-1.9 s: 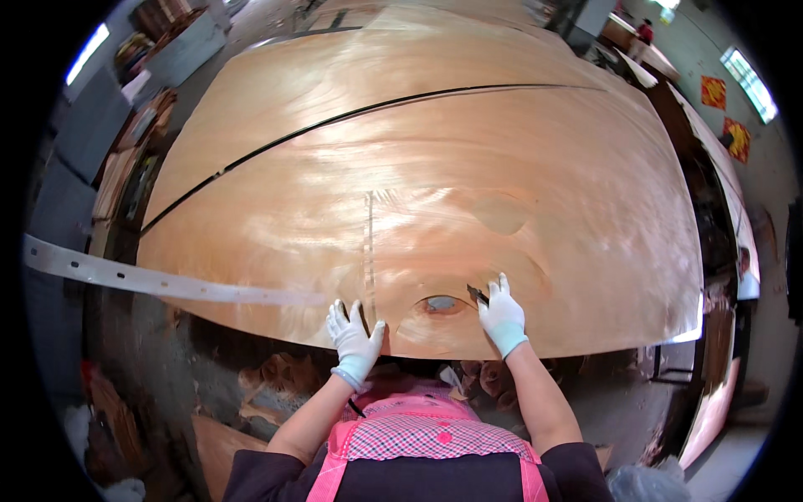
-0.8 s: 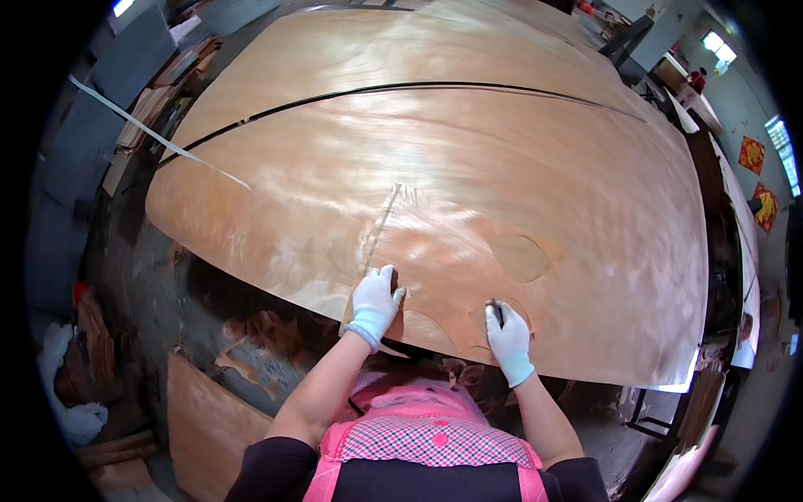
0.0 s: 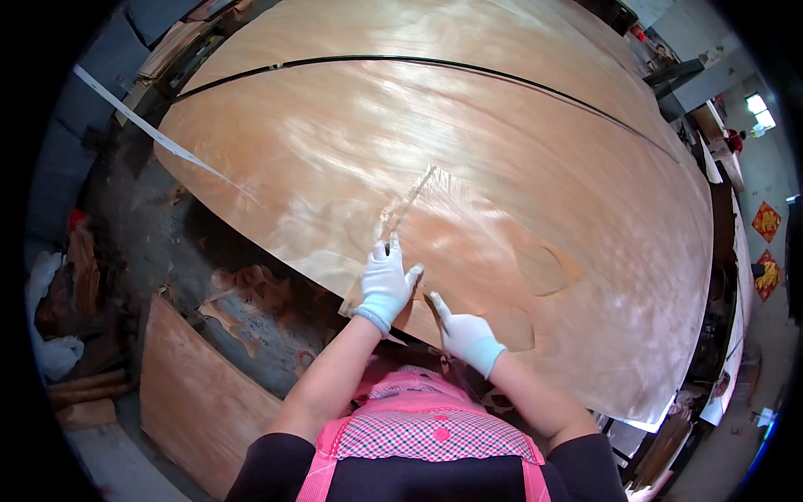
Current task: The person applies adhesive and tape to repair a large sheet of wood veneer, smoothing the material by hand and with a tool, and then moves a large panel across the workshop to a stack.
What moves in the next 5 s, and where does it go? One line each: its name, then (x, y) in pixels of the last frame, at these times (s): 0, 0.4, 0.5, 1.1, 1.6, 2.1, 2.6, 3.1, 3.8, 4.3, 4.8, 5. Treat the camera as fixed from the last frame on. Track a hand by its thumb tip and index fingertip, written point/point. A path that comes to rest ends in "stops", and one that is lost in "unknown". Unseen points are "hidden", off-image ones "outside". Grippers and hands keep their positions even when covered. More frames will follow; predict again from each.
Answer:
black utility knife: (434, 310) (508, 287) (453, 265) (458, 245) (499, 325) (468, 288) stops
veneer offcut with cut-out holes: (458, 257) (461, 253) (456, 249) (460, 244) (469, 255) (462, 245) (466, 240) (377, 206) (383, 178) (383, 162) (403, 181) (404, 176)
leaf-shaped veneer patch: hidden hidden hidden hidden (453, 277) (446, 273) (430, 271) (436, 277) (456, 276) (462, 274) (453, 270) (456, 269)
left hand: (409, 268)/(389, 235) (423, 275)/(380, 231) (421, 273)/(374, 228) (418, 274)/(425, 245) (412, 278)/(431, 249) (416, 261)/(423, 231) (442, 201)/(439, 180) (292, 214)/(292, 204) (255, 182)/(252, 180) (335, 222)/(336, 223) (331, 210)/(329, 205) (331, 238)/(328, 226)
right hand: (445, 324)/(437, 289) (523, 290)/(493, 281) (482, 275)/(450, 262) (485, 251)/(454, 241) (499, 346)/(514, 309) (456, 287)/(447, 266) (453, 292)/(446, 274) (458, 287)/(446, 271) (460, 292)/(453, 266) stops

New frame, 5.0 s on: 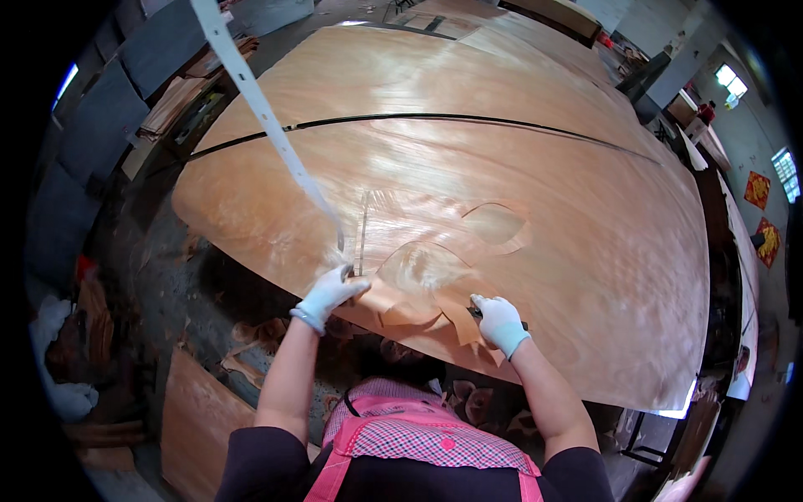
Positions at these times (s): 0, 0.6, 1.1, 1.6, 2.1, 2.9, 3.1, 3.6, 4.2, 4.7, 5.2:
black utility knife: (494, 318) (493, 318) (409, 212) (404, 276) (428, 342) (474, 312) (476, 313) (473, 315) (504, 330) (510, 319) (503, 341)
leaf-shaped veneer patch: (479, 299) (473, 302) (444, 302) (444, 302) (444, 302) (467, 303) (469, 302) (478, 302) stops
torn veneer scrap: (408, 311) (293, 306) hidden hidden hidden hidden hidden hidden hidden hidden hidden
long white perforated tape: (266, 115) (266, 115) (266, 115) (354, 49) (226, 210) stops
short white tape strip: hidden hidden hidden hidden (374, 364) (433, 300) (440, 293) (429, 311) (479, 292) (484, 293) (458, 316)
left hand: (369, 282)/(363, 273) (294, 322)/(272, 295) (324, 335)/(314, 317) (307, 308)/(300, 292) (380, 301)/(397, 300) (430, 305)/(435, 311) (439, 298)/(442, 304) (420, 324)/(423, 333) (467, 302)/(466, 306) (477, 303)/(472, 312) (449, 324)/(446, 331)
right hand: (483, 314)/(477, 300) (482, 313)/(475, 303) (396, 229)/(387, 195) (373, 280)/(371, 278) (413, 347)/(408, 337) (458, 314)/(449, 299) (459, 313)/(449, 297) (453, 321)/(435, 300) (497, 328)/(488, 300) (493, 318)/(488, 290) (492, 341)/(480, 312)

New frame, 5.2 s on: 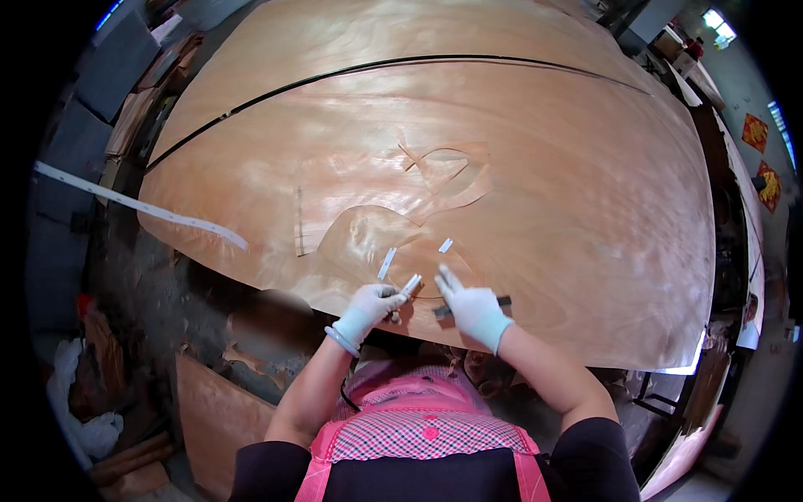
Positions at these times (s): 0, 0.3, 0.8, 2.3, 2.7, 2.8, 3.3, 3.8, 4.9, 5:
black utility knife: (472, 306) (460, 322) (452, 330) (377, 255) (327, 230) (294, 234) (139, 274) (98, 253) hidden hidden
veneer offcut with cut-out holes: (379, 183) (379, 183) (379, 183) (379, 183) (372, 190) (342, 196) (189, 239) (131, 208) (130, 119) (134, 121)
short white tape strip: (409, 286) (416, 296) (418, 296) (414, 302) hidden hidden hidden hidden hidden hidden
left hand: (404, 295)/(404, 302) (418, 295)/(412, 317) (387, 304)/(376, 313) (399, 367)/(392, 368) (269, 355)/(272, 350) (240, 360)/(242, 353) (150, 293)/(144, 280) (111, 261)/(111, 253) (108, 128)/(110, 123) (110, 131)/(113, 126)
right hand: (458, 308)/(441, 275) (446, 326)/(431, 293) (436, 329)/(410, 304) (376, 265)/(370, 236) (326, 240)/(320, 227) (292, 245)/(280, 231) (141, 278)/(130, 275) (102, 251)/(91, 248) (154, 193)/(163, 196) (154, 184)/(162, 186)

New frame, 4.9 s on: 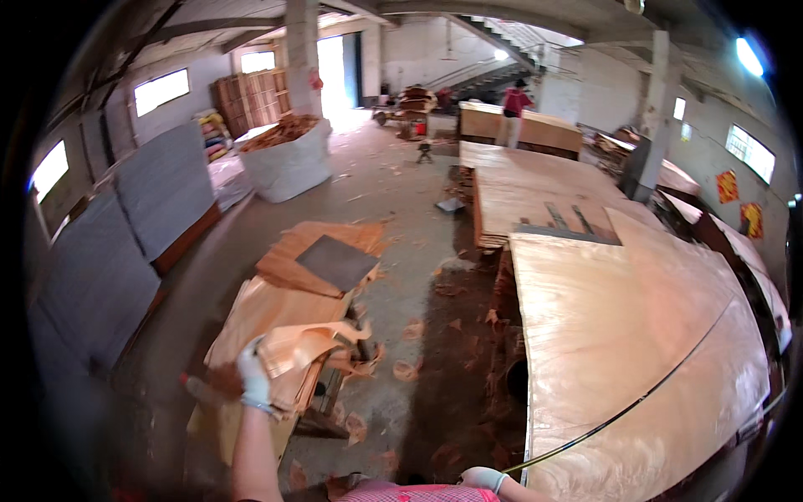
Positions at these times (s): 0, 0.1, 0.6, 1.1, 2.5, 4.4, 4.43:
large wood veneer sheet: (634, 364) (634, 364) (634, 364) (621, 373) (600, 318) (655, 365) (657, 367)
long black rod: (640, 400) (640, 400) (640, 400) (577, 407) (601, 321) (493, 393) (494, 393)
black utility knife: hidden hidden (442, 420) (520, 489) (515, 343) (541, 485) (536, 488)
veneer offcut with cut-out holes: (301, 343) (290, 340) (304, 323) (304, 323) (304, 323) hidden hidden
left hand: (258, 345)/(265, 337) (244, 343)/(251, 336) (208, 331)/(198, 326) (385, 425)/(389, 408) (454, 359)/(453, 356) (486, 392)/(478, 403) (488, 391)/(479, 401)
right hand: (454, 487)/(464, 487) (455, 476)/(461, 475) (440, 425)/(447, 412) (517, 491)/(529, 483) (515, 344)/(526, 339) (576, 480)/(569, 479) (569, 487)/(561, 484)

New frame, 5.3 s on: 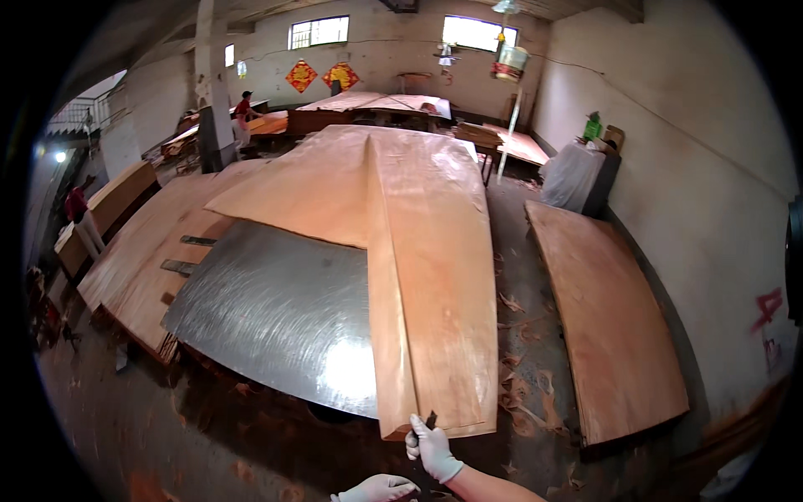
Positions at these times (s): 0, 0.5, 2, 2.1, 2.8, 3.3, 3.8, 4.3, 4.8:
large wood veneer sheet: (429, 264) (544, 287) (650, 315) (655, 320) (636, 321) (627, 355) (616, 369) (616, 377) (619, 365)
long black rod: (511, 475) (593, 470) hidden hidden hidden (691, 416) (690, 420) (691, 426) (683, 421)
black utility knife: (428, 424) (599, 434) hidden hidden hidden hidden hidden hidden hidden
left hand: (408, 489)/(411, 489) (462, 455)/(463, 457) (567, 424)/(568, 421) (580, 431)/(581, 426) (579, 434)/(580, 432) (584, 443)/(581, 445) (585, 445)/(585, 447) (583, 454)/(583, 455) (591, 445)/(584, 454)
right hand: (414, 416)/(411, 432) (599, 415)/(598, 434) (706, 388)/(707, 396) (708, 395)/(709, 401) (696, 388)/(696, 392) (687, 397)/(686, 402) (686, 397)/(686, 403) (686, 406)/(684, 411) (686, 410)/(682, 416)

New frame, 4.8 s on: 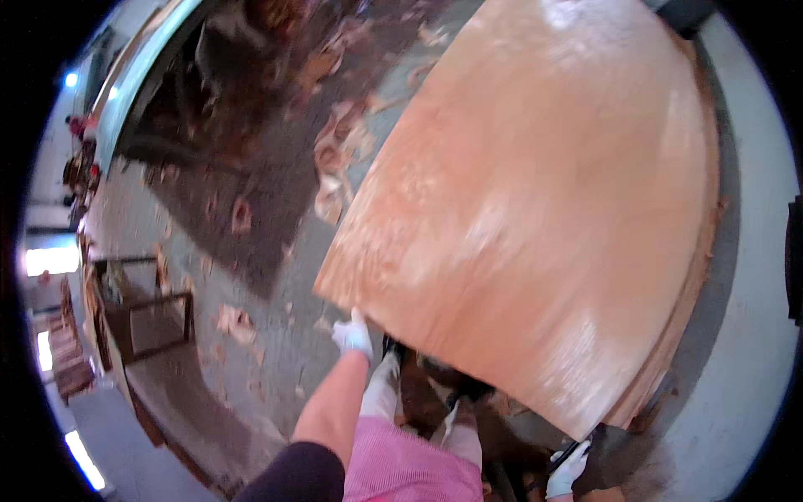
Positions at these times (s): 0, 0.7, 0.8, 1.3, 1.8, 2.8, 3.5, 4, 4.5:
large wood veneer sheet: (533, 201) (577, 175) (581, 176) (588, 171) (547, 172) stops
long black rod: (567, 452) (548, 439) (572, 454) (685, 346) (675, 200) (631, 308) (632, 310) (642, 263) (626, 129)
left hand: (359, 310)/(351, 317) (445, 351)/(448, 322) (442, 351)/(443, 321) (432, 349)/(423, 323) (274, 385)/(267, 377) (392, 398)/(389, 382) (388, 399)/(383, 387) (390, 419)/(389, 406) (313, 417)/(316, 404)
right hand: (590, 441)/(581, 437) (540, 440)/(533, 447) (558, 448)/(552, 456) (615, 456)/(609, 462) (566, 417)/(548, 426) (552, 446)/(544, 452) (556, 443)/(552, 449) (543, 444)/(536, 446) (534, 388)/(518, 399)

